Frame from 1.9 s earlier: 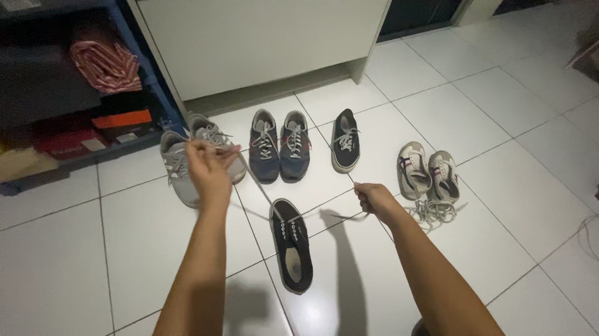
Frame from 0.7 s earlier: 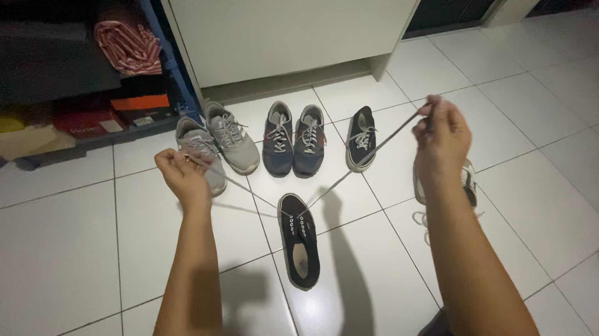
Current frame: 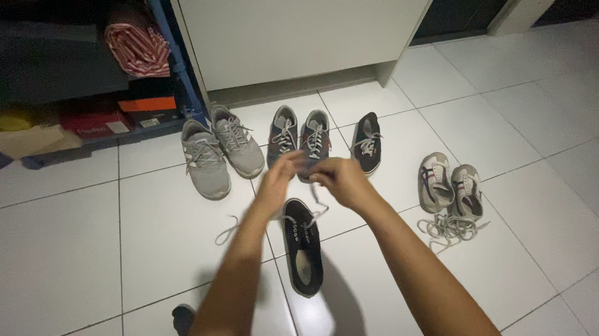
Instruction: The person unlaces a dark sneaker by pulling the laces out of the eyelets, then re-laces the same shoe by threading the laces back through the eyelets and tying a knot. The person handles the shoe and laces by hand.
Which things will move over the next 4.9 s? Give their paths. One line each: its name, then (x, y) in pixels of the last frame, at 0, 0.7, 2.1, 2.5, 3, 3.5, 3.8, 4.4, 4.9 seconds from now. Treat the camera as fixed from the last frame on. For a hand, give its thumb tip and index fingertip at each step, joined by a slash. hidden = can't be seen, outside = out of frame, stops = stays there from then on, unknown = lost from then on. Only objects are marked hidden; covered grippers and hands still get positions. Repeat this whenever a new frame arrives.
black canvas sneaker: (302, 247) (304, 238) (309, 238) (308, 237) (309, 238) (310, 237) (309, 236) (302, 244) (302, 244)
grey shoelace: (303, 223) (274, 212) (277, 217) (276, 217) (278, 217) (279, 216) (279, 217) (302, 216) (310, 214)
left hand: (291, 164)/(299, 154) (211, 145)/(211, 142) (302, 233)/(301, 225) (304, 230)/(301, 229) (305, 228)/(302, 228) (304, 226)/(302, 222) (305, 225)/(302, 222) (273, 223)/(269, 209) (278, 226)/(274, 229)
right hand: (313, 178)/(313, 174) (308, 242)/(315, 218) (314, 231)/(309, 224) (312, 231)/(309, 224) (312, 233)/(310, 225) (314, 223)/(310, 219) (312, 219)/(312, 219) (361, 163)/(355, 167) (472, 112)/(468, 112)

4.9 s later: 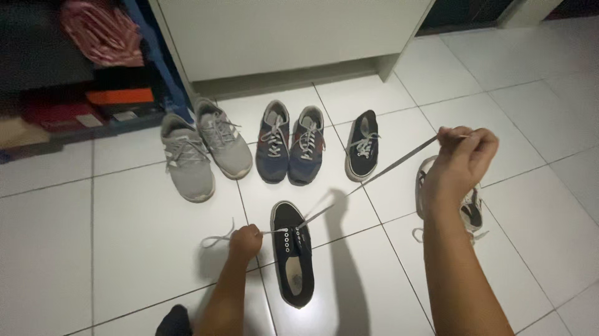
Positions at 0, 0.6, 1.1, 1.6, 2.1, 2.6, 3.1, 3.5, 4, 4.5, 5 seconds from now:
grey shoelace: (293, 229) (285, 248) (297, 276) (297, 262) (286, 261) (284, 264) (285, 255) (282, 243) (285, 237) (271, 229) (241, 237)
left hand: (260, 233)/(256, 235) (231, 168)/(227, 168) (295, 173)/(284, 162) (316, 157)/(309, 146) (319, 147)/(315, 141) (324, 157)/(314, 152) (297, 150)/(289, 148) (133, 190)/(127, 199) (272, 209)/(280, 207) (215, 155)/(220, 152) (282, 232)/(281, 231)
right hand: (475, 134)/(471, 133) (356, 141)/(353, 135) (330, 171)/(329, 164) (333, 151)/(330, 147) (329, 142)/(325, 139) (325, 143)/(323, 142) (347, 127)/(344, 127) (370, 165)/(367, 167) (308, 207)/(308, 208) (296, 184)/(296, 175) (293, 249)/(298, 232)

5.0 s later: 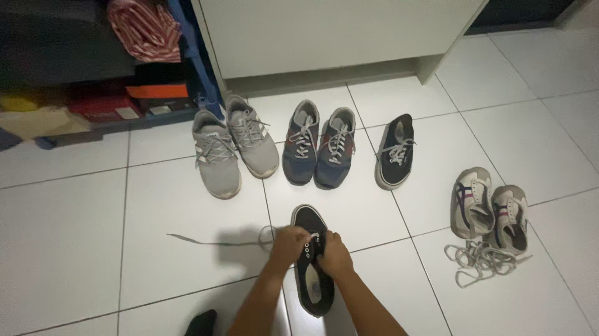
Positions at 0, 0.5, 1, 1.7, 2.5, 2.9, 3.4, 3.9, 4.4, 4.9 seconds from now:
black canvas sneaker: (312, 259) (314, 259) (315, 260) (316, 259) (312, 256) (310, 259) (313, 259) (314, 261) (313, 263) (312, 283)
grey shoelace: (268, 239) (273, 239) (273, 239) (274, 239) (312, 237) (310, 239) (314, 238) (316, 241) (314, 241) (314, 256)
left hand: (310, 237)/(309, 237) (314, 241)/(312, 241) (308, 243)/(308, 248) (310, 245)/(310, 250) (309, 254)/(296, 221) (307, 259)/(292, 229) (306, 251)/(301, 253) (318, 266)/(317, 267) (286, 242)/(283, 246) (306, 231)/(301, 229)
right hand: (319, 256)/(326, 239) (323, 250)/(319, 241) (323, 251)/(320, 243) (322, 246)/(319, 239) (404, 208)/(405, 206) (447, 234)/(454, 232) (326, 242)/(329, 236) (334, 244)/(334, 237) (303, 255)/(305, 257) (315, 253)/(317, 217)

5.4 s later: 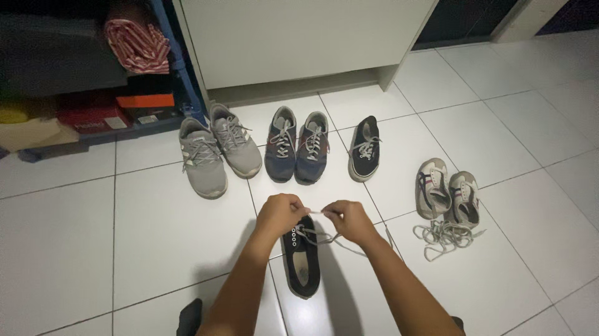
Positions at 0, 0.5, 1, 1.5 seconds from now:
left hand: (308, 212)/(301, 210) (307, 250)/(296, 230) (291, 236)/(289, 221) (294, 236)/(292, 230)
right hand: (323, 215)/(320, 206) (363, 194)/(358, 194) (340, 199)/(336, 196) (302, 234)/(303, 231)

